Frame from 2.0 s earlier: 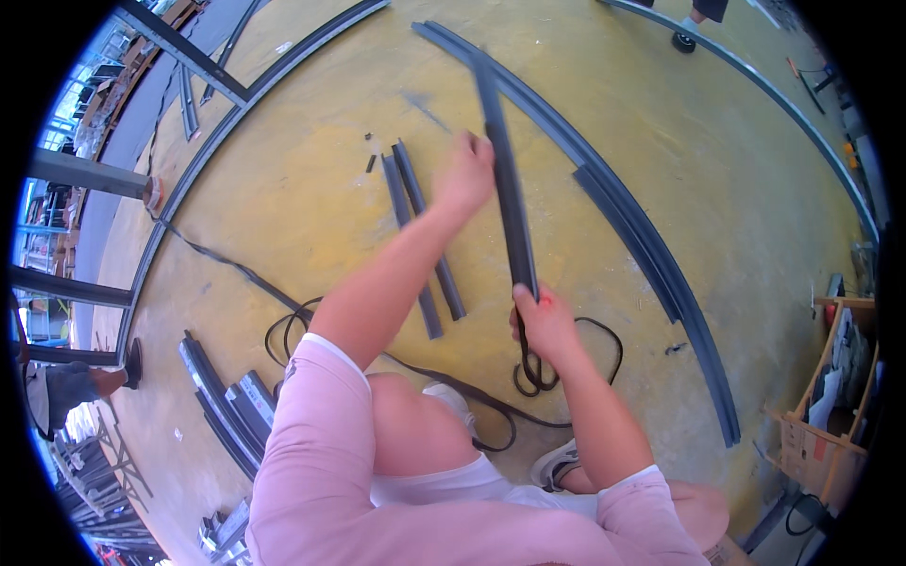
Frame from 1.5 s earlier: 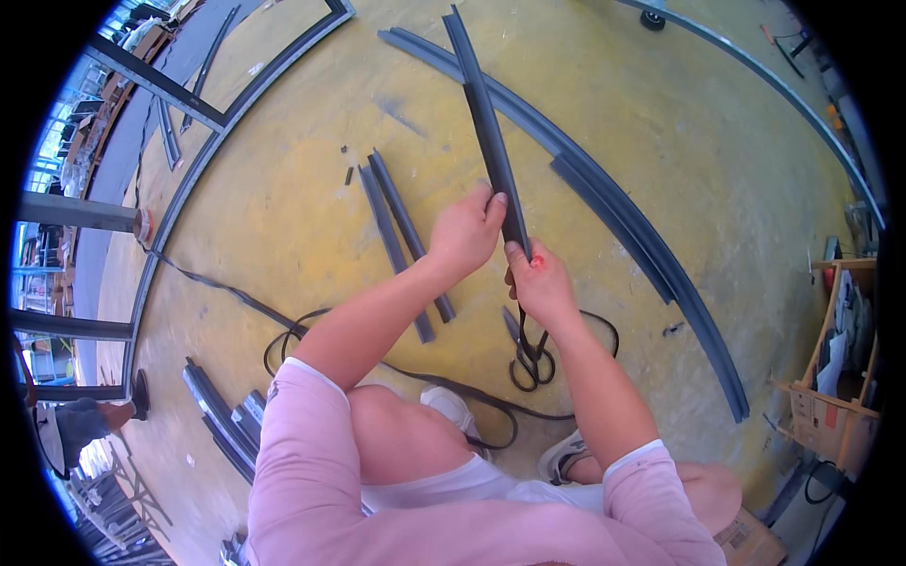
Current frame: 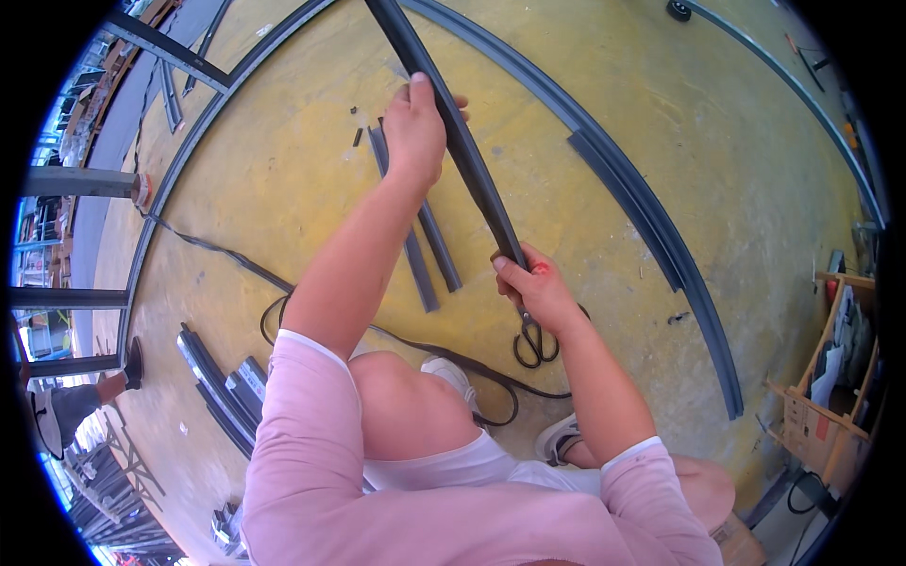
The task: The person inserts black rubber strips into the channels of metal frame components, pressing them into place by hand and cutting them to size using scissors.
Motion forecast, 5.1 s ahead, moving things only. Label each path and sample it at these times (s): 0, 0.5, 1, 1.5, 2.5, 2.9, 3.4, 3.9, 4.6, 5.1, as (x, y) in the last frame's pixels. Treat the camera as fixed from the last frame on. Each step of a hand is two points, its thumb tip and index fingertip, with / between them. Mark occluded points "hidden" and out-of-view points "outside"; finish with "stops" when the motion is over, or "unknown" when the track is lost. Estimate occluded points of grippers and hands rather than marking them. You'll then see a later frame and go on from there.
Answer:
short dark gray metal profile: (453, 125) (412, 101) (403, 110) (486, 75) (397, 115) (391, 121) (408, 124) (401, 127) (409, 123) (383, 142)
large black scissors: (531, 330) (531, 330) (531, 330) (531, 330) (531, 330) (530, 311) (515, 338) (521, 326) (524, 238) (503, 299)
black rubber strip: (580, 310) (541, 253) (619, 307) (520, 271) (468, 281) (482, 258) (464, 284) (497, 254) (564, 220) (522, 259)
left hand: (425, 80)/(442, 92) (400, 90)/(395, 84) (377, 93)/(374, 89) (489, 91)/(488, 83) (390, 109)/(386, 106) (385, 114)/(387, 108) (393, 115)/(401, 109) (384, 114)/(381, 104) (383, 111)/(378, 101) (369, 131)/(373, 127)
right hand: (496, 261)/(499, 266) (555, 281)/(559, 253) (630, 343)/(638, 337) (510, 187)/(511, 184) (521, 350)/(521, 339) (541, 338)/(547, 320) (534, 364)/(532, 333) (515, 348)/(505, 330) (501, 232)/(492, 241) (492, 310)/(512, 303)

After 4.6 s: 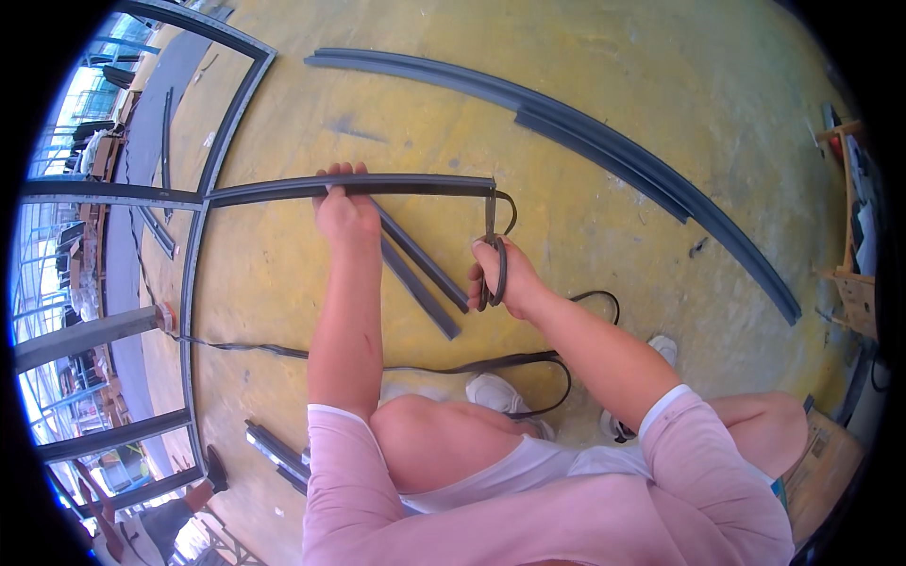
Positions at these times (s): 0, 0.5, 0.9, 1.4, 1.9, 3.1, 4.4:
short dark gray metal profile: (351, 184) (343, 206) (378, 266) (374, 272) (399, 302) stops
short dark gray metal profile: (606, 160) (606, 160) (606, 160) (606, 160) (603, 164) (406, 183) (331, 218)
large black scissors: (491, 248) (513, 304) (508, 318) stops
black rubber strip: (512, 219) (486, 275) (486, 275) (533, 281) (653, 287) (589, 233) (482, 224)
black rubber strip: (531, 358) (531, 358) (531, 358) (531, 358) (531, 358) (531, 358) (589, 225)
left hand: (329, 180)/(322, 172) (331, 199)/(333, 193) (367, 258)/(361, 253) (371, 255)/(357, 245) (427, 217)/(425, 212) (418, 138)/(430, 127) (301, 172)/(304, 156)
right hand: (479, 245)/(477, 255) (510, 316)/(527, 301) (520, 335)/(520, 318) (546, 290)/(547, 284) (651, 213)/(657, 200) (681, 263)/(677, 255) (524, 313)/(519, 310)

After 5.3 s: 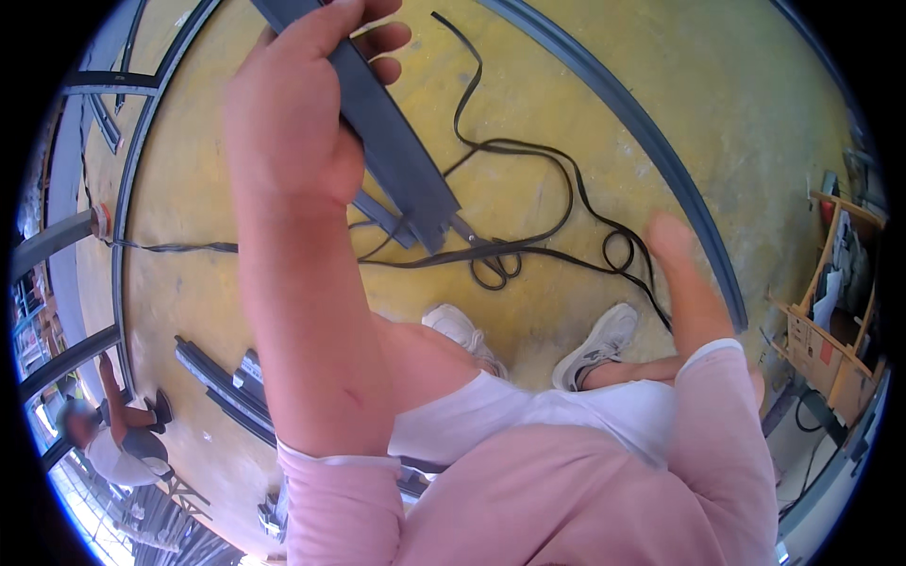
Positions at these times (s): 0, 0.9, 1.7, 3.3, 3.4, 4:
short dark gray metal profile: (361, 99) outside (587, 165) (581, 115) (581, 120) (593, 99)
black rubber strip: (623, 233) (591, 47) (620, 158) (623, 135) (623, 135) (627, 144)
left hand: (321, 1)/outside (474, 20)/(479, 21) (583, 161)/(565, 152) (598, 130)/(577, 133) (598, 131)/(578, 135) (601, 138)/(583, 127)
right hand: (646, 224)/(647, 220) (583, 49)/(554, 43) (625, 172)/(614, 156) (606, 157)/(608, 159) stops

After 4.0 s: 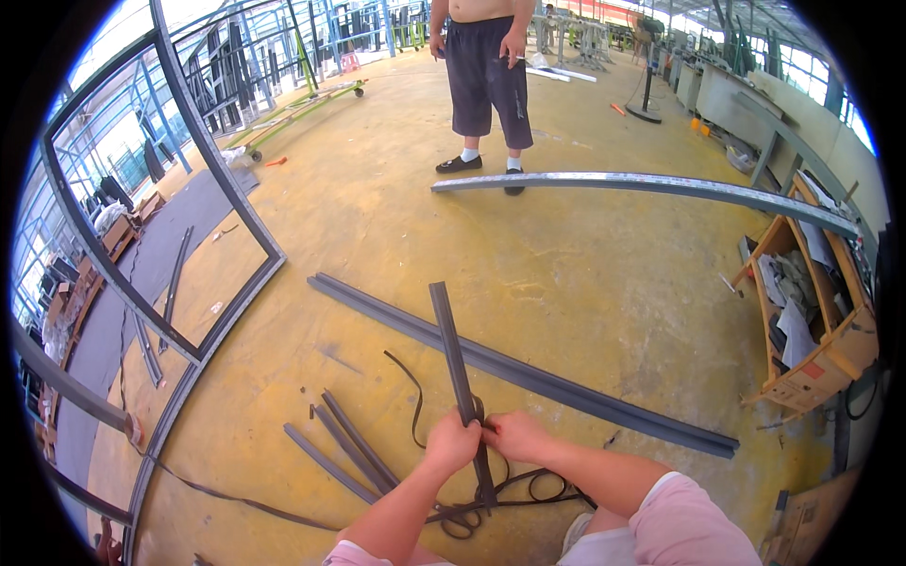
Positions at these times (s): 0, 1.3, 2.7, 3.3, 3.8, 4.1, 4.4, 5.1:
short dark gray metal profile: (464, 399) (449, 394) (451, 431) (454, 435) (455, 459) (450, 476) (435, 481) (406, 427)
black rubber strip: (480, 420) (464, 414) (459, 437) (457, 431) (459, 453) (454, 472) (440, 476) (447, 441)
left hand: (472, 421)/(465, 418) (459, 403)/(467, 406) (447, 413)/(453, 410) (447, 406)/(456, 416) (427, 397)/(435, 403) (380, 386)/(388, 389) (338, 380)/(351, 384) (344, 374)/(365, 380)
right hand: (476, 433)/(491, 433) (467, 424)/(466, 434) (459, 441)/(457, 455) (460, 439)/(461, 438) (463, 466)/(474, 468) (474, 493)/(487, 493) (481, 512)/(496, 507) (457, 450)/(472, 457)

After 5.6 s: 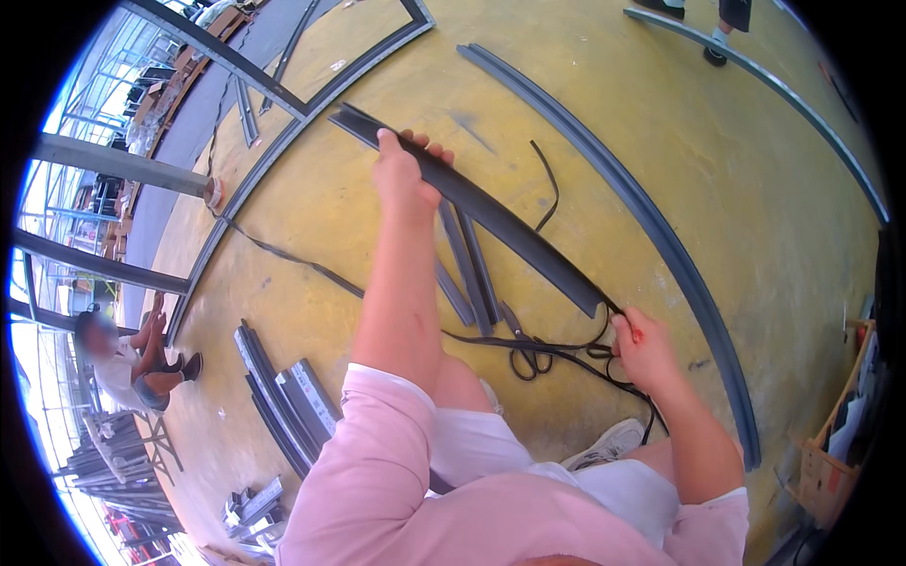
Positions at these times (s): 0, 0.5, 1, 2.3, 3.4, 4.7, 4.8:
short dark gray metal profile: (474, 204) (527, 206) (502, 236) (423, 145) (457, 157) (431, 247) (427, 264)
large black scissors: (524, 344) (524, 344) (524, 344) (534, 348) (583, 240) (524, 390) (517, 385)
black rubber strip: (612, 306) (605, 311) (610, 342) (619, 275) (617, 266) (619, 303) (619, 303)
left hand: (388, 131)/(415, 135) (476, 128)/(498, 136) (395, 130)/(419, 137) (450, 140)/(464, 140) (459, 151)/(471, 152) (441, 264)/(442, 270) (438, 279)/(435, 284)
right hand: (613, 322)/(615, 328) (597, 317)/(601, 327) (603, 349)/(615, 352) (545, 376)/(545, 368) (567, 265)/(578, 228) (530, 398)/(532, 386) (531, 397)/(529, 388)

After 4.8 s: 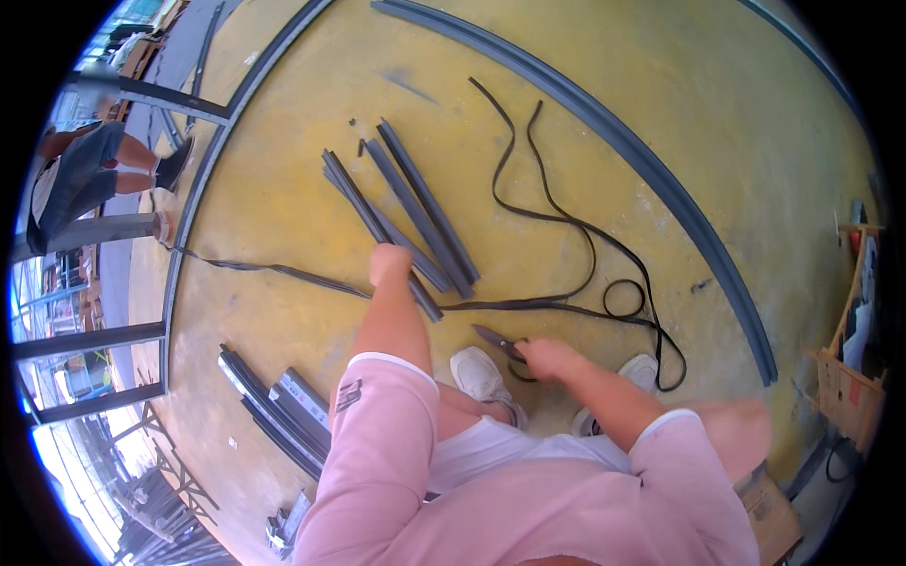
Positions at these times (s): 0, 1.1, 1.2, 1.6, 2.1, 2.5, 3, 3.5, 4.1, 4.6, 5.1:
long dark gray metal profile: (623, 144) (632, 174) (620, 174) (616, 203) (573, 197) (576, 203) (591, 180) (610, 189) (629, 170) (640, 102) (528, 91)
large black scissors: (511, 350) (525, 364) stops
black rubber strip: (597, 233) (658, 217) (659, 213) (647, 242) (663, 230) (675, 218) (607, 197) (621, 206) (633, 190) (652, 130) (531, 82)
left hand: (399, 250)/(397, 256) (482, 200)/(479, 198) (502, 199)/(499, 196) (567, 212)/(559, 208) (549, 151)/(542, 152) (559, 168)/(536, 161) (603, 166)/(582, 150) (617, 172)/(611, 161) (651, 204)/(648, 173) (680, 209)/(675, 166) (520, 71)/(536, 74)
right hand: (529, 353)/(525, 344) (664, 235)/(673, 228) (665, 230)/(672, 225) (648, 260)/(660, 246) (664, 211)/(668, 211) (674, 152)/(660, 148) (627, 176)/(630, 178) (624, 174)/(630, 172) (614, 94)/(620, 108) outside/(601, 27) (539, 84)/(548, 94)

